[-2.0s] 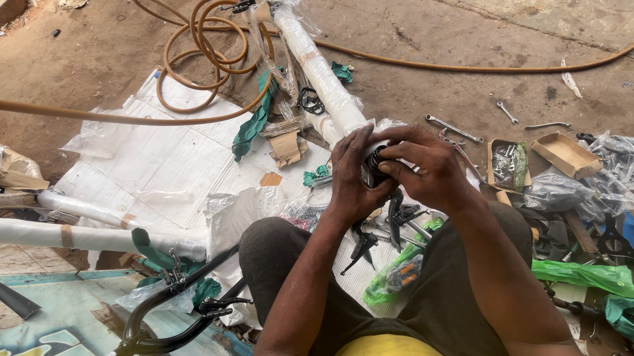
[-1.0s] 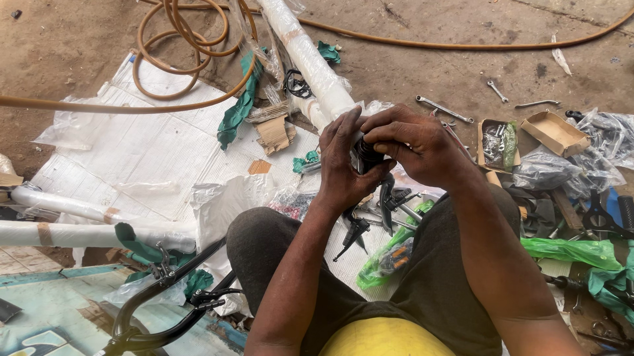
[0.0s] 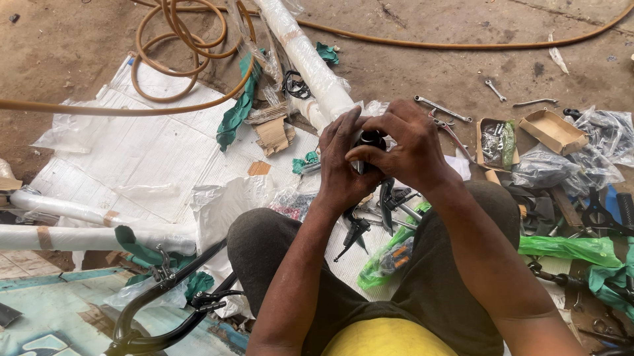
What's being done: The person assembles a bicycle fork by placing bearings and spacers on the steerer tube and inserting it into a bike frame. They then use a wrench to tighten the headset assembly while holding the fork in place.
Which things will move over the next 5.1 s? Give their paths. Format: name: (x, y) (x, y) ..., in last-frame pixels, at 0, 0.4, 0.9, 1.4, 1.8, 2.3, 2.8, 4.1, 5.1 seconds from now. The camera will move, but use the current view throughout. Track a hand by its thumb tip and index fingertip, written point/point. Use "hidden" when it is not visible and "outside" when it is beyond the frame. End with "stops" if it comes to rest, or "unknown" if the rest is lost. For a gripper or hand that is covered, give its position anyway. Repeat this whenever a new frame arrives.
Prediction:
black bicycle fork: (379, 190) (381, 188) (380, 188) (380, 188) (380, 189) (383, 189) (382, 191) (380, 176) (361, 191)
black headset locknut: (371, 139) (372, 137) (373, 139) (372, 140) (371, 141) (376, 141) (376, 141) (370, 128) (345, 123)
left hand: (391, 164)/(356, 109) (394, 164)/(359, 108) (390, 156)/(360, 126) (390, 158)/(364, 129) (392, 158)/(364, 129) (391, 161)/(363, 129) (392, 163)/(354, 123) (382, 151)/(339, 103) (362, 115)/(325, 129)
right hand: (356, 151)/(366, 128) (381, 145)/(375, 136) (376, 148)/(371, 136) (368, 153)/(372, 137) (364, 148)/(371, 134) (410, 127)/(398, 101) (402, 144)/(396, 115) (375, 134)/(368, 111) (365, 113)/(359, 103)

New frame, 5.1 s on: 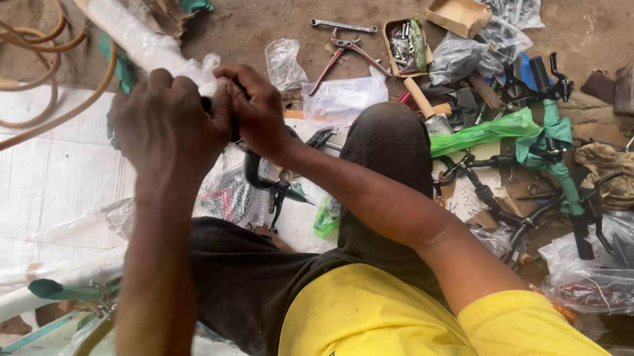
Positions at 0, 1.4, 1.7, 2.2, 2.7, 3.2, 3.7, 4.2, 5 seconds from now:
plastic-wrapped bicycle frame: (144, 44) (162, 86) (174, 63) (167, 25) (150, 34) (143, 49) (142, 60) (156, 70) (165, 71)
black headset locknut: (210, 103) hidden hidden hidden (231, 110) (230, 110) (229, 111) (223, 121) (223, 121)
large flat silver wrench: hidden hidden (379, 111) (380, 97) (429, 106) (407, 182) (368, 105) (262, 45) (305, 56)
pale lilac plastic bag: (345, 98) (345, 98) (314, 107) (332, 108) stops
left hand: (223, 88)/(190, 119) (205, 145)/(172, 185) (248, 166)/(202, 161) (255, 120)/(227, 110) (251, 116)/(229, 99) (246, 118)/(243, 106) (250, 127)/(226, 87) (279, 164)/(260, 159) (279, 148)/(268, 156)
right hand: (229, 83)/(221, 73) (372, 116)/(380, 113) (326, 154)/(315, 144) (375, 130)/(373, 129) (413, 100)/(411, 103) (397, 165)/(394, 166) (355, 113)/(350, 114) (238, 55)/(237, 54) (281, 53)/(292, 55)

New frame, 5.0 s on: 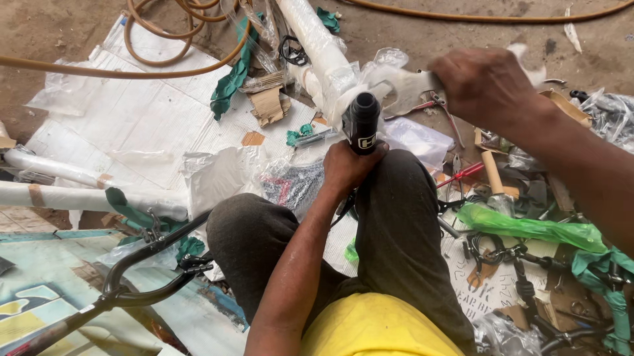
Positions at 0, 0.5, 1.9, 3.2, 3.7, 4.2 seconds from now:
black headset locknut: (366, 102) (363, 103) (353, 96) (356, 98) (357, 104) (359, 107)
large flat silver wrench: (451, 81) (431, 69) (406, 42) (402, 49) (448, 95) (389, 46)
right hand: (435, 71)/(442, 76) (408, 75)/(405, 67) (393, 52)/(364, 55) (387, 77)/(379, 54) (404, 110)/(422, 94) (372, 51)/(367, 48)

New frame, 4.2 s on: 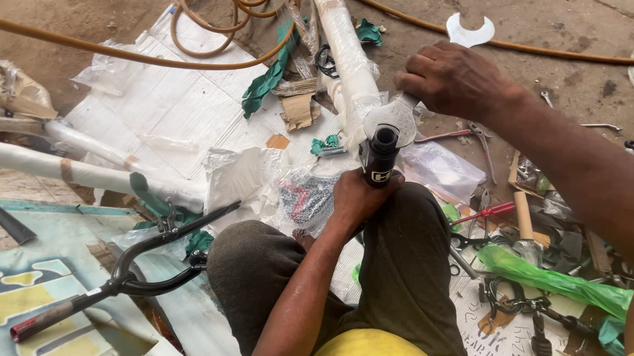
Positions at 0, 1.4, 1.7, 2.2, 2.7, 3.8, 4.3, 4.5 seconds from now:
plastic-wrapped bicycle frame: (354, 67) (350, 69) (347, 70) (350, 69) (350, 72) (348, 79) (360, 87) (358, 92)
black bicycle fork: (371, 194) (369, 189) (366, 190) (370, 190) (370, 192) (364, 193) (372, 175) (361, 163)
black headset locknut: (385, 136) (375, 136) (371, 136) (380, 132) (376, 133) stops
large flat silver wrench: (428, 79) (459, 122) (460, 125) (448, 93) (400, 47) (428, 104) (437, 217) (437, 217)
left hand: (401, 182)/(384, 179) (396, 176)/(375, 177) (395, 175)/(373, 176) (398, 178)/(379, 179) (398, 179)/(379, 180) (394, 181)/(374, 178) (370, 175)/(364, 181) (339, 161)/(351, 178)
right hand: (409, 81)/(404, 78) (440, 135)/(454, 110) (436, 133)/(442, 114) (442, 98)/(442, 93) (407, 83)/(393, 64) (432, 111)/(433, 115) (475, 155)/(479, 150) (461, 154)/(464, 122)

